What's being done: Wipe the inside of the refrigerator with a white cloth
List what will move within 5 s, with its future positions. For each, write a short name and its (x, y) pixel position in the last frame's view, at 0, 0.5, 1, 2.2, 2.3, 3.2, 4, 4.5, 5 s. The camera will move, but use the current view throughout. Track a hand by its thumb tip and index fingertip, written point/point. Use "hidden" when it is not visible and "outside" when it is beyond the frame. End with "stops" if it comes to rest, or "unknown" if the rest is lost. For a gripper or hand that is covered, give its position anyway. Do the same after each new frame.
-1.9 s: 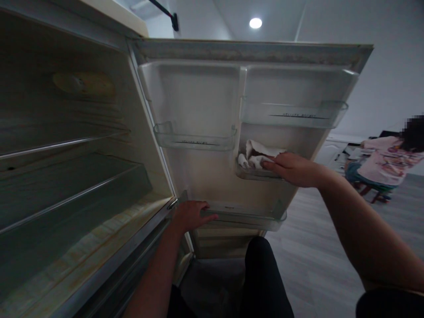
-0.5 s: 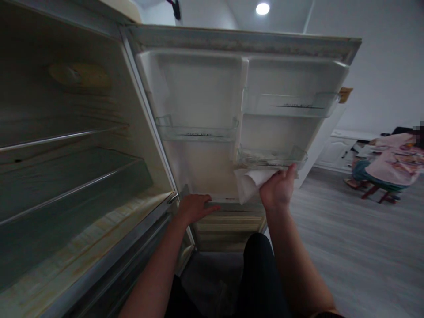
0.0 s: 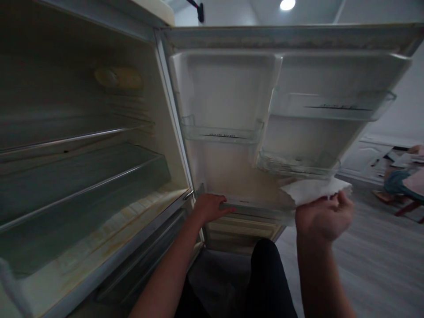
white cloth: (313, 190) (239, 198) (209, 180) (276, 190) (280, 189) (225, 192) (218, 193) (248, 193) hidden
left hand: (234, 209)/(225, 204) (226, 210)/(221, 207) (226, 201)/(218, 197) (232, 214)/(221, 207) (232, 213)/(221, 207) (225, 211)/(217, 203) (218, 209)/(216, 199) (219, 210)/(214, 199) (214, 216)/(209, 199)
right hand: (343, 190)/(323, 165) (254, 201)/(263, 174) (205, 194)/(199, 176) (285, 188)/(266, 184) (291, 189)/(272, 184) (238, 196)/(230, 196) (231, 196)/(224, 197) (259, 196)/(250, 191) unknown

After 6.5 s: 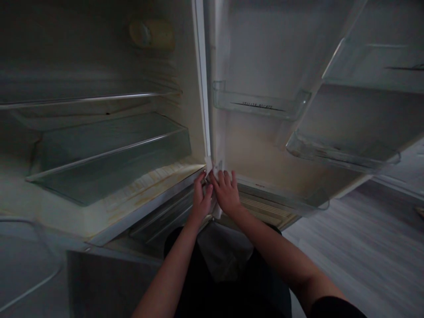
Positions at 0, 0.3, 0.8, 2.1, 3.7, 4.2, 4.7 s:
white cloth: (214, 181) (238, 198) (255, 189) hidden hidden hidden (207, 264)
large white refrigerator door with clear racks: (301, 119) (301, 118) (301, 109) (299, 111) hidden (223, 164) (43, 74)
left hand: (211, 187)/(206, 174) (236, 187)/(237, 175) (245, 187)/(245, 178) (240, 186)/(241, 181) (214, 258)/(206, 222) outside (108, 289)/(23, 303)
right hand: (214, 187)/(211, 173) (246, 195)/(238, 184) (247, 188)/(246, 173) unknown

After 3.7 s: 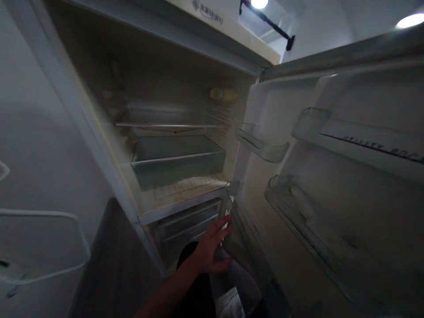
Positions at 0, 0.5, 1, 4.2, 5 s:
large white refrigerator door with clear racks: hidden (256, 184) (167, 117) (182, 142) (182, 142)
white plastic freezer drawer: (187, 223) (187, 223) (187, 223) (196, 224) (201, 238)
left hand: (232, 264)/(232, 228) outside (156, 251)/(129, 233) (199, 231)/(198, 230) (210, 261)/(210, 256)

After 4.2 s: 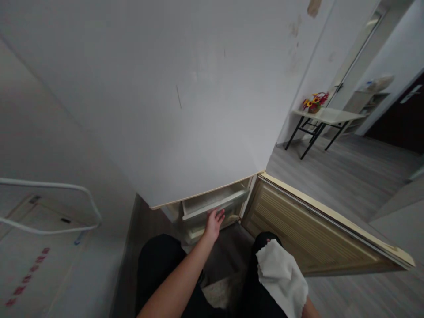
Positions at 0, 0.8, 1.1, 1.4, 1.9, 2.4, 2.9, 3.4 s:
white cloth: hidden hidden hidden hidden (197, 210) (224, 202) (199, 216) (230, 212)
white plastic freezer drawer: (213, 203) (220, 217) (222, 216) (215, 217) (222, 214) (219, 218) (221, 216) (217, 217)
left hand: (217, 210)/(216, 210) (228, 241)/(228, 236) (222, 246)/(222, 241) (214, 242)/(210, 235) (213, 243)/(208, 246) stops

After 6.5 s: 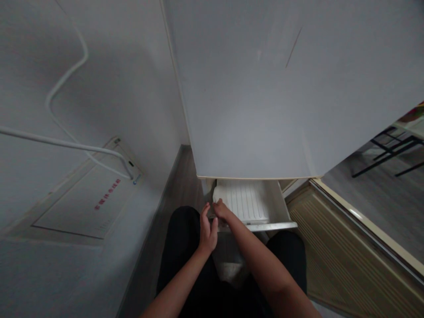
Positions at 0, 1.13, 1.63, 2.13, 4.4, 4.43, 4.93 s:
white cloth: hidden (269, 197) (266, 196) hidden (247, 236) (249, 237) (271, 235)
left hand: (214, 219)/(209, 206) (232, 215)/(226, 204) (233, 216)/(227, 205) (232, 215)/(228, 205) (232, 221)/(228, 206) stops

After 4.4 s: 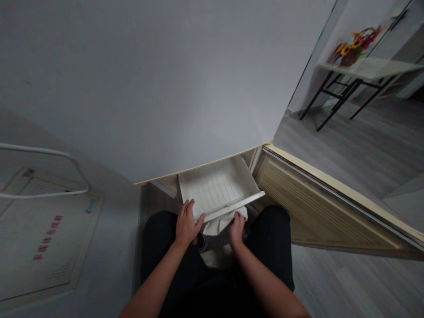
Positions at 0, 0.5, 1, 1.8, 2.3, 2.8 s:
white cloth: (227, 221) (246, 212) (245, 209) (244, 205) (200, 231) (242, 208)
left hand: (202, 214)/(195, 200) (202, 214)/(194, 201) (202, 214)/(196, 204) (202, 214)/(197, 206) (200, 215)/(199, 207) (202, 215)/(200, 209)
right hand: (235, 216)/(231, 212) (254, 206)/(255, 207) unknown

